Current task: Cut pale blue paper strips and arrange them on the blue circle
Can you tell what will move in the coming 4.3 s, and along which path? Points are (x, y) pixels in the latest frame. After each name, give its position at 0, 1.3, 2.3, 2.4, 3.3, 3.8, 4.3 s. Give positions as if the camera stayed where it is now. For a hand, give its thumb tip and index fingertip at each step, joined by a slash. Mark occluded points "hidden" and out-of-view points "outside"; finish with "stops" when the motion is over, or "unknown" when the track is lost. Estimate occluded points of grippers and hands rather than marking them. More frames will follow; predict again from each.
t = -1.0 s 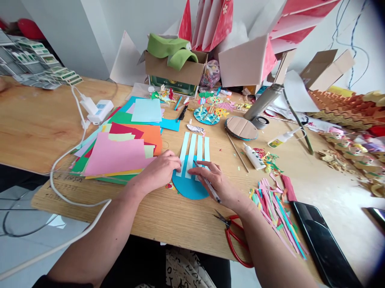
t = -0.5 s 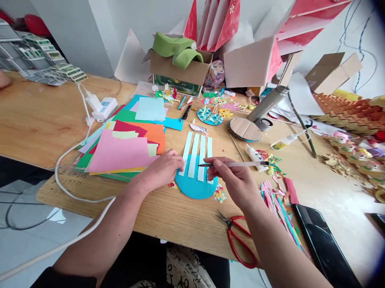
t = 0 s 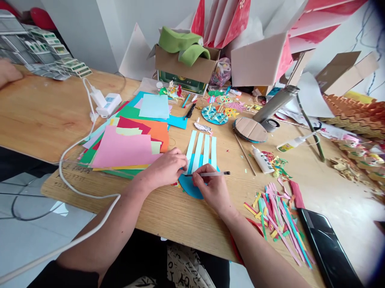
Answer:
pen with translucent barrel: (208, 174) (206, 174) (206, 174) (206, 174) (206, 174) (229, 168) (226, 173)
left hand: (182, 168)/(186, 174) (183, 168)/(185, 174) (183, 169)/(186, 174) (183, 169)/(186, 174) (183, 169)/(185, 174) (183, 168)/(185, 173) (181, 171)/(195, 172)
right hand: (193, 173)/(195, 177) (191, 174)/(193, 177) (191, 174)/(193, 178) (190, 174)/(193, 178) (191, 174)/(193, 178) (209, 166)/(212, 170) (208, 172)/(210, 176)

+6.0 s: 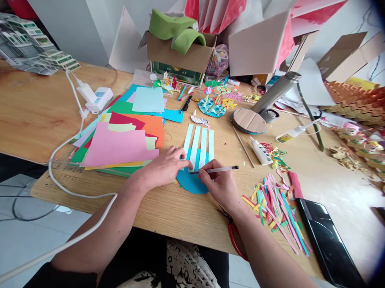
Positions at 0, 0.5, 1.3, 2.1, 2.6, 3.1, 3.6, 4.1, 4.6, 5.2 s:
pen with translucent barrel: (215, 170) (215, 170) (216, 169) (231, 173) (228, 174) stops
right hand: (199, 170)/(201, 174) (199, 170)/(201, 174) (199, 170)/(202, 173) (213, 171)/(215, 175) stops

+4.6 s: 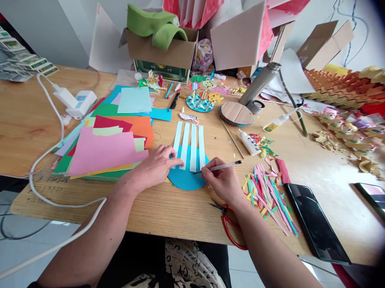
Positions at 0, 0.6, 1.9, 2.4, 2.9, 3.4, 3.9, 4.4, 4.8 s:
pen with translucent barrel: (218, 167) (217, 167) (217, 167) (236, 166) (230, 169) stops
right hand: (201, 168)/(205, 173) (201, 168)/(204, 172) (201, 168)/(204, 172) (215, 167)/(218, 171) stops

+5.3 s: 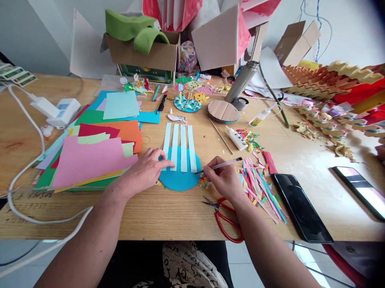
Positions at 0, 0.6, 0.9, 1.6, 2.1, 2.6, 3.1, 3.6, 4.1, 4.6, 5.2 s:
pen with translucent barrel: (218, 166) (218, 166) (218, 166) (219, 165) (224, 163) (207, 165) (205, 164) (204, 165) (201, 165) (193, 168) (216, 160)
right hand: (203, 167)/(206, 172) (203, 167)/(206, 171) (203, 167)/(206, 171) (203, 168)/(206, 172) (207, 163)/(211, 168) (193, 166)/(197, 170) (193, 167)/(196, 169) (193, 168)/(195, 170) (189, 167)/(191, 169) (182, 170)/(184, 170) (203, 156)/(204, 159)

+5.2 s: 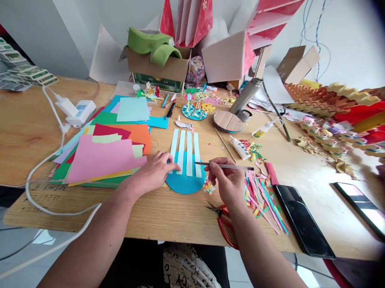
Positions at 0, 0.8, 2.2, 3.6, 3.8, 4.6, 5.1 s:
pen with translucent barrel: (224, 166) (236, 177) (246, 184) stops
bunch of pale blue paper strips: (185, 153) (185, 153) (185, 153) (178, 148) (179, 150) (180, 148) (214, 138)
left hand: (167, 169)/(179, 172) (165, 166)/(178, 169) (169, 159)/(172, 146) (173, 160)/(178, 151) (170, 161)/(175, 160) (172, 162)/(178, 162) (170, 160)/(177, 158)
right hand: (211, 161)/(210, 164) (224, 167)/(214, 163) (199, 151)/(200, 153) (178, 140)/(183, 146) (174, 142)/(184, 140) (175, 146)/(179, 140) (212, 144)/(205, 140)

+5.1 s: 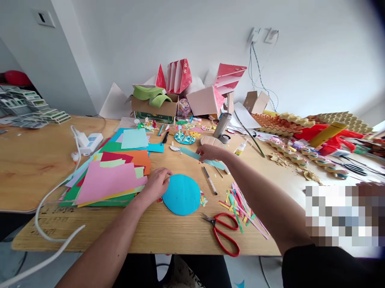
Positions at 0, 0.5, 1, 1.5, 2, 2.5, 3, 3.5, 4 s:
pen with translucent barrel: (210, 180) (210, 180) (213, 173) (224, 197) (226, 212) (251, 157) (227, 158) (220, 150) (209, 148)
blue paper circle: (181, 194) (181, 194) (184, 192) (185, 194) (185, 193) (186, 192) (188, 190) (189, 180) (187, 174)
bunch of pale blue paper strips: (202, 158) (193, 160) stops
red-handled scissors: (223, 230) (223, 230) (223, 230) (223, 230) (224, 231) (249, 175) (240, 167) stops
left hand: (167, 178)/(173, 176) (168, 179)/(173, 176) (174, 218)/(180, 176) (172, 215)/(180, 176) (172, 215)/(180, 176) (173, 213)/(180, 176) (176, 215)/(182, 176) (181, 202)/(179, 165) (182, 183)/(171, 161)
right hand: (201, 163)/(195, 160) (195, 163)/(190, 159) (208, 180)/(212, 181) (223, 219)/(224, 217) (228, 231)/(226, 235) (245, 169)/(247, 171) (217, 183)/(215, 186) (210, 175)/(207, 178) (201, 171)/(196, 168)

